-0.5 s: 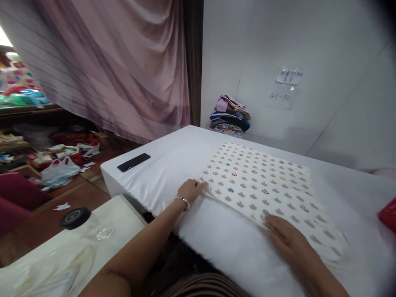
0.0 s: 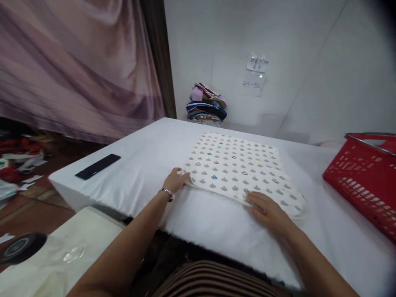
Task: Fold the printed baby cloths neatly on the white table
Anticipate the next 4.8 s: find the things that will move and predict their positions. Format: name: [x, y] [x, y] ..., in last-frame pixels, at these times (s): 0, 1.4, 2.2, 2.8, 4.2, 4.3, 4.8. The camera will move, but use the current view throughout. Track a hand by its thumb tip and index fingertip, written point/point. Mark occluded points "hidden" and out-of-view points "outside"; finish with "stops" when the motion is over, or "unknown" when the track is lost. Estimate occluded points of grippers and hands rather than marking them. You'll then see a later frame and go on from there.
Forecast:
left hand: [189, 173]/[182, 170] [219, 190]/[219, 193] [221, 190]/[223, 191] [220, 192]/[223, 192] [220, 190]/[221, 192] [220, 191]/[222, 192] [220, 195]/[220, 194]
right hand: [252, 208]/[246, 198] [236, 199]/[234, 198] [237, 198]/[232, 194] [237, 197]/[232, 198] [235, 196]/[231, 198] [234, 196]/[230, 198] [235, 199]/[229, 199]

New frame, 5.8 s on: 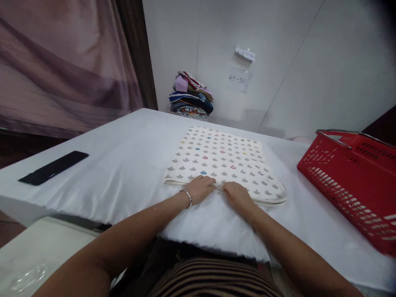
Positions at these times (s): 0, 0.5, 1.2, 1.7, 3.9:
left hand: [212, 189]/[212, 190] [210, 191]/[210, 194] [211, 192]/[214, 188] [211, 189]/[213, 188] [165, 176]/[160, 179]
right hand: [226, 190]/[223, 192] [226, 194]/[221, 195] [222, 193]/[219, 193] [246, 196]/[240, 189] [276, 211]/[267, 202]

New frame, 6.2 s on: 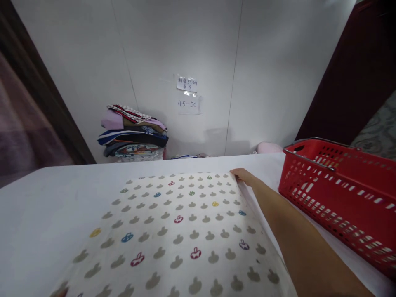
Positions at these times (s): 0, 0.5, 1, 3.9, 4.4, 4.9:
white mushroom-print baby cloth: [184, 223] [182, 225] [180, 229] [170, 255] [168, 262] [168, 259]
right hand: [231, 173]/[229, 173] [228, 174]/[225, 169] [209, 183]/[211, 174] outside outside outside

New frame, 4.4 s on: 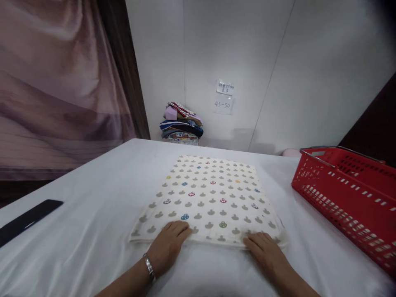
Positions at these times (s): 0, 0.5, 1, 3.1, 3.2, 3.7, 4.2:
white mushroom-print baby cloth: [212, 189] [211, 189] [210, 190] [212, 196] [212, 195] [214, 197] hidden
left hand: [180, 240]/[194, 234] [166, 232]/[175, 233] [165, 234]/[173, 226] [189, 187]/[187, 177] [190, 186]/[188, 177] [204, 170]/[201, 164] [209, 164]/[207, 159]
right hand: [251, 246]/[243, 243] [253, 253]/[244, 248] [252, 256]/[249, 255] [253, 165]/[256, 162] stops

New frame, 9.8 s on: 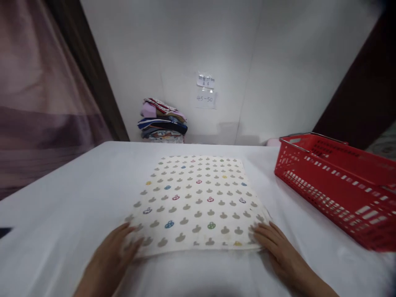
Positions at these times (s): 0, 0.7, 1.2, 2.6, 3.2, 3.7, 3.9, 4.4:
right hand: [270, 247]/[254, 236] [222, 222]/[217, 205] [205, 205]/[201, 190] unknown

